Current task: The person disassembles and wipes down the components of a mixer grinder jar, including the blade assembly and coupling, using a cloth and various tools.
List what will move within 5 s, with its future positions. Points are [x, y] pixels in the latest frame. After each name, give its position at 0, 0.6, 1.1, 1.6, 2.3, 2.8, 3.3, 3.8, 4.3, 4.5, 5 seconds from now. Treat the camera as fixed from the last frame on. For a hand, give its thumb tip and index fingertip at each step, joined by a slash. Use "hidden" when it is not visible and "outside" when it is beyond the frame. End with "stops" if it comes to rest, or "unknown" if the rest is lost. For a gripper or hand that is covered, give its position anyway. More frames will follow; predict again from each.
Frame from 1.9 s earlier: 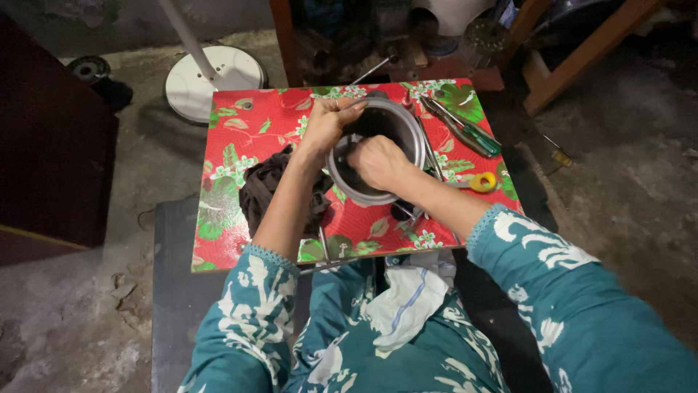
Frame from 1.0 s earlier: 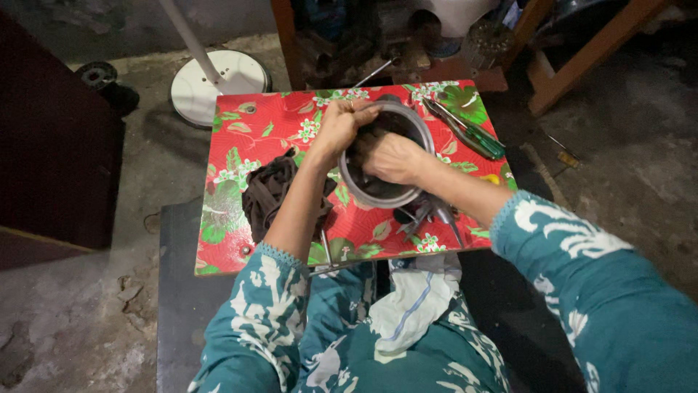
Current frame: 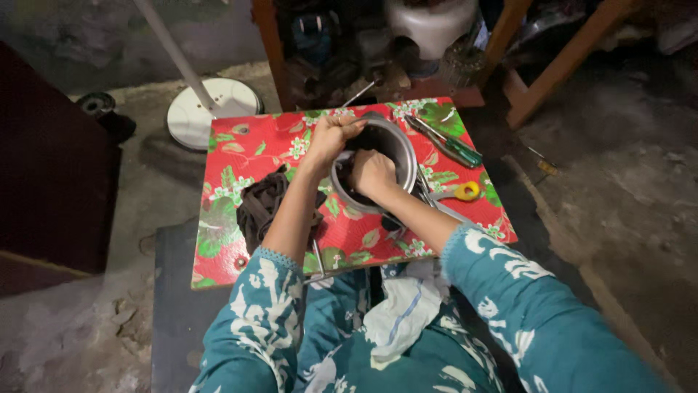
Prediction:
steel mixer grinder jar: [373, 164] [374, 166] [371, 167] [369, 163] [365, 158] [359, 147] [348, 148] [366, 154] [369, 160] stops
dark brown cloth: [273, 212] [273, 212] [273, 212] [273, 212] [273, 212] [304, 214] [391, 160] [373, 205] stops
left hand: [360, 127]/[366, 126] [361, 128]/[365, 130] [361, 129]/[369, 126] [352, 127]/[360, 121] [344, 122]/[352, 119] [331, 115]/[336, 118] [336, 115]/[341, 118] [354, 117]/[354, 118] [361, 128]/[364, 124] stops
right hand: [345, 169]/[359, 168] [360, 171]/[359, 166] [357, 162]/[362, 168] [367, 169]/[367, 157] [304, 242]/[306, 234] [319, 205]/[323, 196] [456, 83]/[461, 62] [365, 166]/[361, 148] [370, 169]/[358, 160] [368, 172]/[360, 164] [359, 175]/[352, 166]

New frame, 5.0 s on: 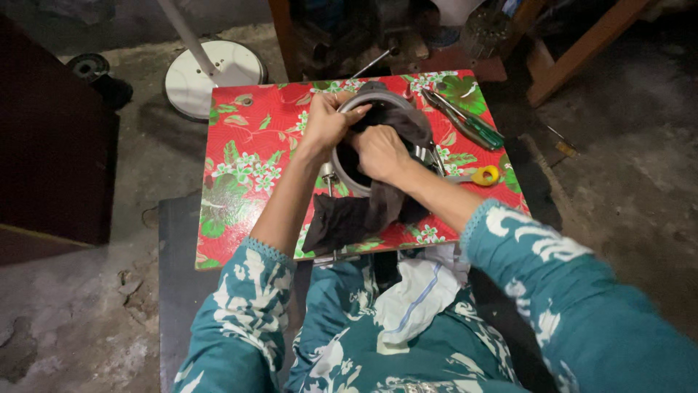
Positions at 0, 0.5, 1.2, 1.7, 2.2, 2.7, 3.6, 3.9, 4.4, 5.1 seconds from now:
dark brown cloth: [377, 198] [375, 205] [373, 203] [376, 206] [374, 205] [374, 204] [380, 181] [373, 198] [369, 199] [368, 203]
right hand: [364, 159]/[357, 149] [362, 148]/[362, 134] [360, 142]/[364, 130] [361, 143]/[360, 135] [360, 155]/[350, 151] [363, 156]/[355, 145] [402, 113]/[406, 103] [376, 144]/[373, 127] [363, 167]/[354, 130] [366, 153]/[361, 142]

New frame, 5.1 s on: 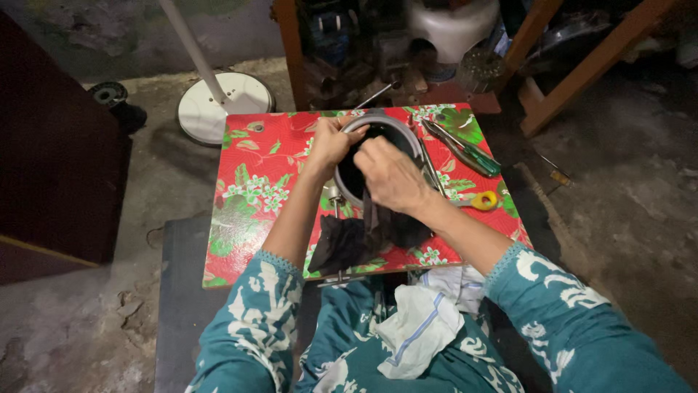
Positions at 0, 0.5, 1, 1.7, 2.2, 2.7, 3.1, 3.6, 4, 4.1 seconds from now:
steel mixer grinder jar: [378, 159] [378, 161] [380, 160] [384, 162] [392, 163] [389, 162] [385, 163] [382, 171] stops
left hand: [366, 129]/[371, 123] [364, 131]/[369, 124] [367, 128]/[369, 126] [374, 126]/[374, 130] [381, 128]/[382, 134] [381, 124]/[381, 127] [377, 126]/[379, 128] [375, 131]/[373, 141] [370, 128]/[364, 140] [372, 129]/[361, 141]
right hand: [371, 174]/[367, 163] [381, 186]/[353, 168] [377, 177]/[356, 157] [364, 172]/[366, 163] [368, 181]/[364, 174] [361, 150]/[372, 151] [377, 188]/[360, 174] [365, 185]/[362, 175] stops

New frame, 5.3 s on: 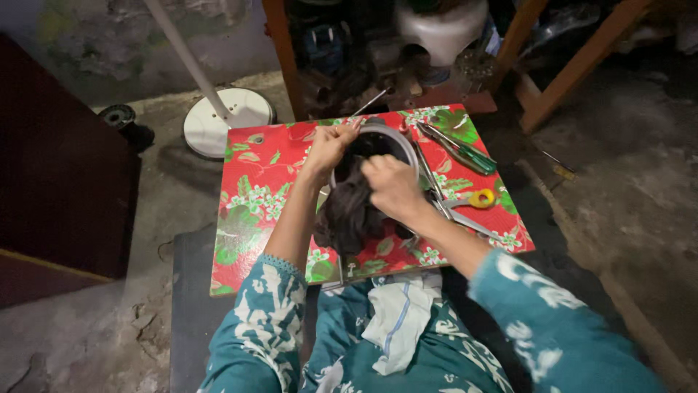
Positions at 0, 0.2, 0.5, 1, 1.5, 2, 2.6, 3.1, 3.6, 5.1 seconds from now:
dark brown cloth: [354, 207] [368, 211] [399, 209] [402, 224] [398, 225] [398, 228] [406, 221] [394, 219] [394, 229] [384, 235]
left hand: [358, 127]/[352, 142] [356, 128]/[357, 140] [362, 127]/[357, 144] [366, 130]/[358, 142] [366, 127]/[365, 140] [365, 127]/[367, 139] [366, 126]/[361, 143] [360, 121]/[361, 134] [363, 131]/[358, 145] [360, 135]/[357, 148]
right hand: [375, 185]/[367, 170] [421, 187]/[399, 164] [419, 165]/[406, 141] [368, 190]/[360, 159] [371, 177]/[357, 162] [364, 182]/[358, 166] [366, 157]/[373, 157] [368, 170]/[379, 155] [368, 178]/[352, 169] [360, 166]/[368, 167]

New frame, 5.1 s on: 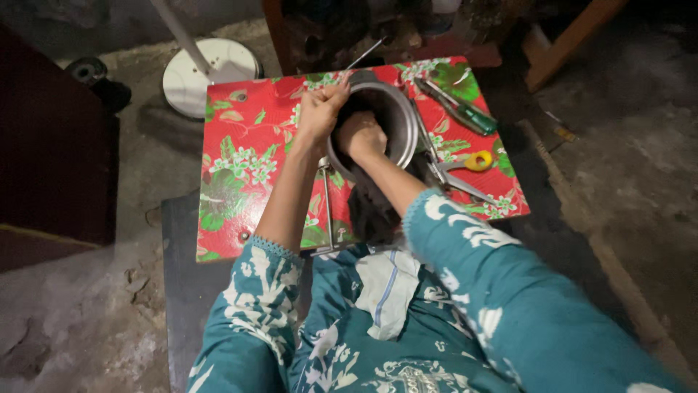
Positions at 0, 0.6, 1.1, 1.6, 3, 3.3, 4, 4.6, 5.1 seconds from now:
steel mixer grinder jar: [372, 132] [357, 128] [330, 122] [322, 120] [349, 112] [343, 108] [346, 107] [347, 99] [342, 81]
dark brown cloth: [374, 200] [430, 169] [416, 192] [422, 182] [422, 182] [422, 182] [422, 182] [422, 182] [408, 189]
left hand: [347, 90]/[345, 105] [339, 91]/[340, 94] [304, 104]/[305, 98] [294, 118]/[315, 107] [298, 113]/[306, 100] [287, 109]/[292, 95] [289, 109]/[297, 98] [301, 93]/[295, 89] [357, 118]/[360, 106]
right hand: [348, 126]/[358, 126] [460, 114]/[487, 108] [429, 115]/[431, 116] [377, 158]/[399, 90] [380, 126]/[413, 102] [375, 131]/[396, 108] [371, 133]/[393, 109] [388, 130]/[401, 119] [363, 185]/[366, 149]

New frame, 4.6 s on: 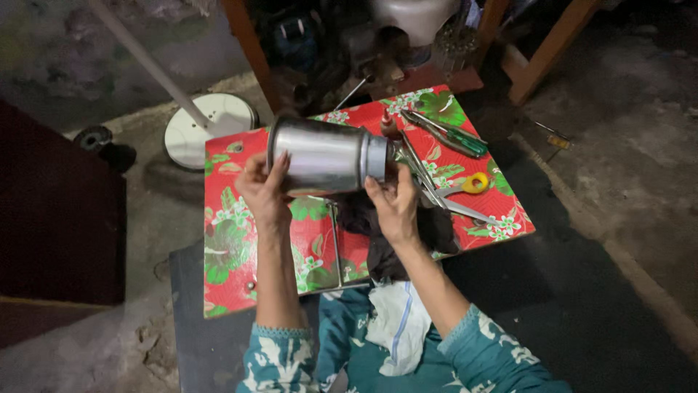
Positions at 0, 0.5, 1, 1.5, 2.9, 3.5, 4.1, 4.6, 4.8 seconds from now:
steel mixer grinder jar: [325, 156] [318, 141] [346, 144] [342, 147] [349, 179] [353, 182] [354, 177] [354, 180] [348, 183]
dark brown cloth: [397, 235] [392, 237] [390, 222] [393, 223] [364, 243] [369, 246] [373, 242] [383, 238] [383, 235]
left hand: [282, 156]/[276, 153] [337, 172]/[337, 162] [304, 138]/[285, 131] [304, 133]/[302, 126] [317, 153]/[321, 133] [323, 154]/[324, 138] [348, 139]/[329, 147] [349, 150]/[326, 147] [340, 159]/[326, 157]
right hand: [367, 181]/[379, 167] [353, 232]/[351, 198] [399, 187]/[401, 178] [414, 183]/[410, 165] [341, 197]/[326, 180] [348, 192]/[329, 170] [342, 188]/[332, 173] [335, 191]/[331, 185] [332, 194]/[334, 189]

